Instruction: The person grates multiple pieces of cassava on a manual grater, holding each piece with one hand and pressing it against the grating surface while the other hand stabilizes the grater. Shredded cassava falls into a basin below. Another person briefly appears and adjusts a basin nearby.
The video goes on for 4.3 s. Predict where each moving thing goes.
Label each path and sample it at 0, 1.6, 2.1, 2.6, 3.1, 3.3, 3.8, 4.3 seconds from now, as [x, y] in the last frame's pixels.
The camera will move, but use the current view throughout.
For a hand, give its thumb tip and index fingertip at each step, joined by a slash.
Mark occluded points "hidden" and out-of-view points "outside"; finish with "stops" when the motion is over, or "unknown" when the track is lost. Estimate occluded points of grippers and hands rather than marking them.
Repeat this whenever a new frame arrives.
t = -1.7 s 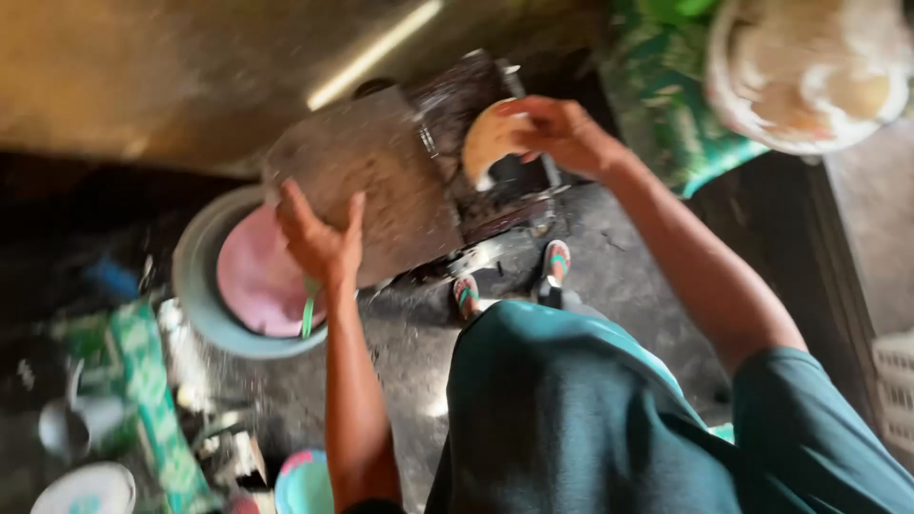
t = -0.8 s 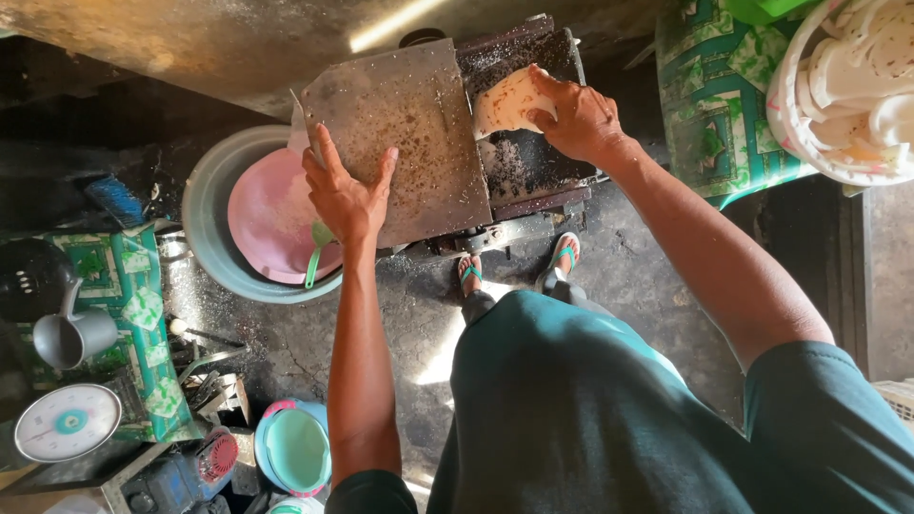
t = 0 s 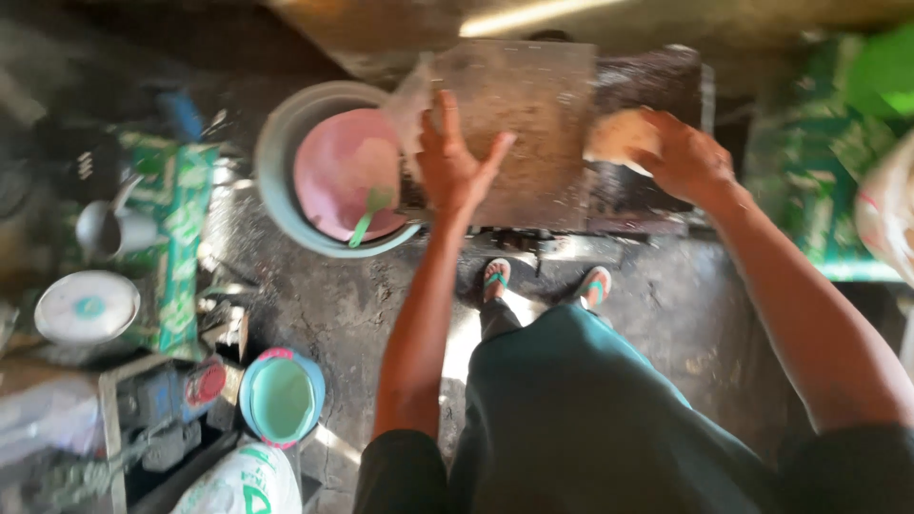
left hand: [511, 132]/[444, 89] [345, 344]/[347, 359] [158, 238]/[150, 238] [367, 176]/[412, 104] [517, 141]/[457, 91] [527, 151]/[449, 105] stops

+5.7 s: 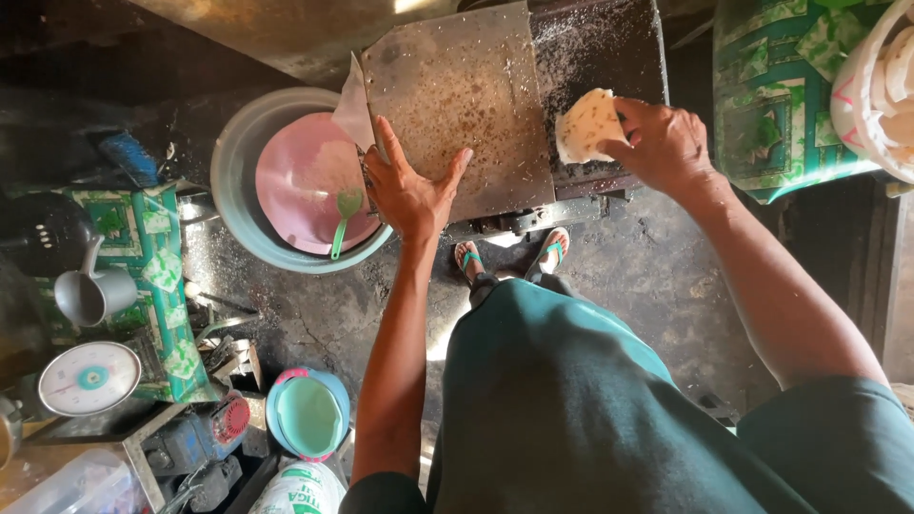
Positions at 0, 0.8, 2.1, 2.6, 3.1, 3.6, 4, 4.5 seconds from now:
curved pale cassava piece: [590, 127] [609, 104] [562, 111] stops
right hand: [599, 145]/[610, 104] [623, 118]/[631, 88] [551, 124]/[571, 103] [573, 128]/[568, 115] [567, 124]/[563, 125] [579, 96]/[553, 92] [554, 98]/[545, 95] [572, 102]/[565, 93]

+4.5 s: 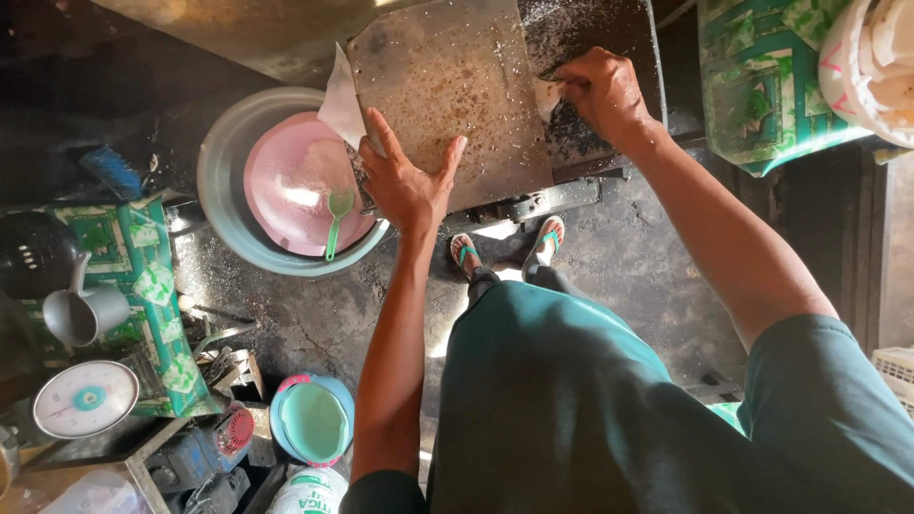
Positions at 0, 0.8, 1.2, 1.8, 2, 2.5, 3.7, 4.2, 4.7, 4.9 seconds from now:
speckled white cassava piece: hidden hidden hidden hidden outside outside [561, 67] [547, 68] [541, 79] [540, 86]
left hand: [461, 137]/[368, 112] [461, 135]/[367, 109] [460, 135]/[368, 110] [458, 142]/[389, 110] [450, 142]/[389, 108] [459, 134]/[397, 104] [459, 136]/[372, 113] stops
right hand: [563, 85]/[556, 76] [557, 85]/[544, 92] [562, 77]/[548, 83] [720, 36]/[710, 20] outside outside [585, 50]/[564, 28] [559, 57]/[569, 38] [549, 69]/[574, 48] [542, 77]/[574, 50]

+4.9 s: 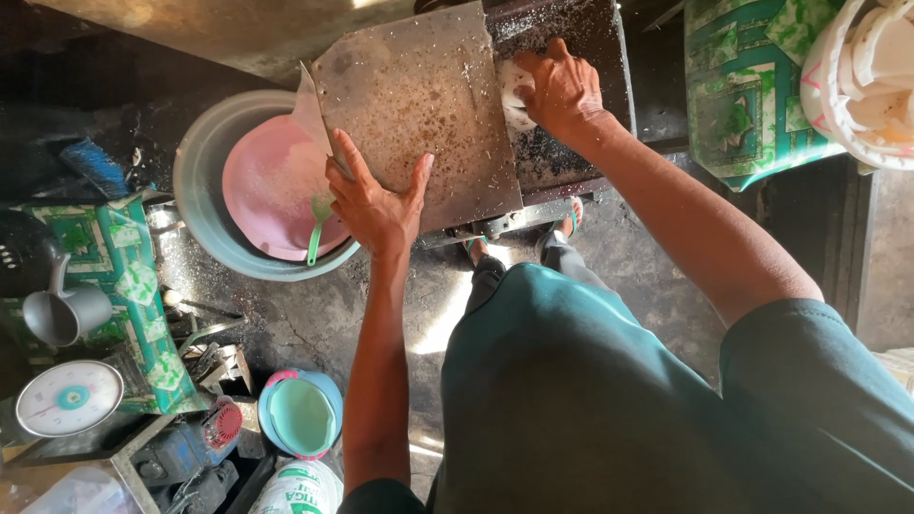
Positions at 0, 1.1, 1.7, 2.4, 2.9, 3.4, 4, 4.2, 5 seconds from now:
speckled white cassava piece: [516, 94] [516, 91] [525, 124] [515, 123] [516, 121] hidden hidden hidden hidden
left hand: [427, 154]/[335, 132] [422, 154]/[332, 133] [422, 154]/[331, 132] [423, 153]/[332, 130] [422, 152]/[332, 130] [423, 151]/[333, 130] [425, 151]/[343, 124] [428, 150]/[350, 119] [421, 150]/[339, 123]
right hand: [518, 85]/[551, 58] [522, 89]/[514, 71] [544, 116]/[537, 102] [518, 114]/[513, 101] [541, 110]/[530, 125] [526, 108]/[514, 110] [767, 31]/[777, 30] [854, 37]/[907, 24] outside

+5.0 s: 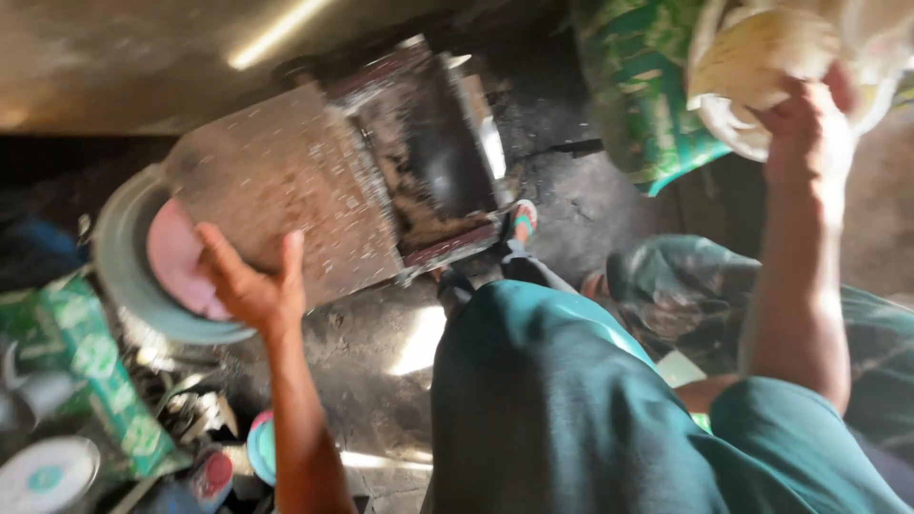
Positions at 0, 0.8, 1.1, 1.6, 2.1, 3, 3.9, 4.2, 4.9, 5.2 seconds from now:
large rounded cassava piece: [761, 60] [387, 159] [391, 149] [391, 149] [384, 142] [405, 167] stops
right hand: [780, 81]/[808, 75] [413, 183]/[399, 124] [395, 160]/[400, 108] [393, 162]/[393, 115] [384, 153]/[378, 102] [409, 177]/[406, 125] [412, 172]/[399, 125] [408, 168]/[405, 129] [405, 173]/[405, 133] [408, 157]/[407, 135]

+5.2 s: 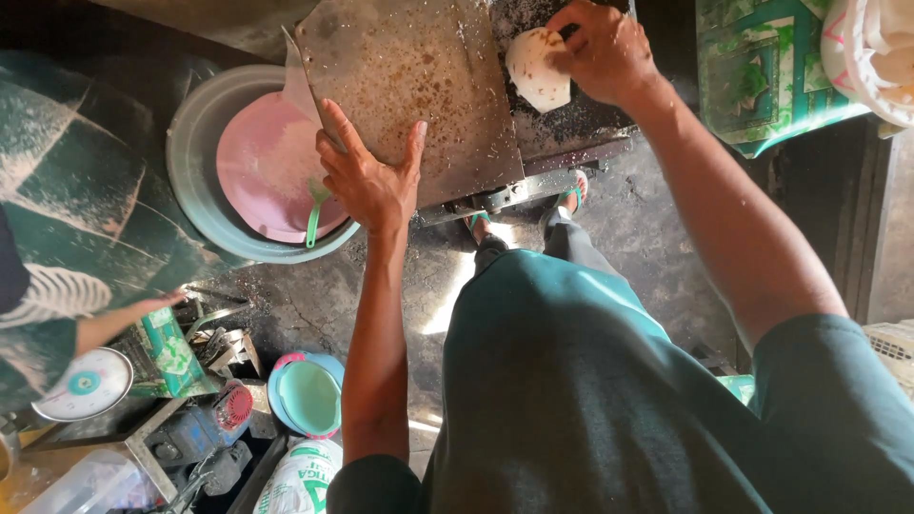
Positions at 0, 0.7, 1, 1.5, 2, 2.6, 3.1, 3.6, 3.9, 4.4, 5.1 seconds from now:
large rounded cassava piece: [538, 69] [525, 76] [528, 78] [520, 74] [516, 71] [512, 68] [510, 72] hidden hidden hidden hidden
left hand: [419, 123]/[323, 103] [420, 121]/[325, 104] [420, 122]/[325, 103] [420, 123]/[325, 103] [424, 125]/[323, 101] [423, 124]/[322, 100] [424, 125]/[322, 101] [428, 133]/[333, 101] [421, 137]/[334, 105] [424, 128]/[344, 101] [419, 124]/[336, 102]
right hand: [547, 56]/[549, 32] [520, 59]/[527, 31] [563, 81]/[558, 84] [545, 70]/[534, 70] [542, 80]/[526, 66] [534, 72]/[532, 73] [532, 75]/[530, 82] [528, 73]/[521, 81] [624, 45]/[615, 38] [894, 51]/outside [891, 26]/outside

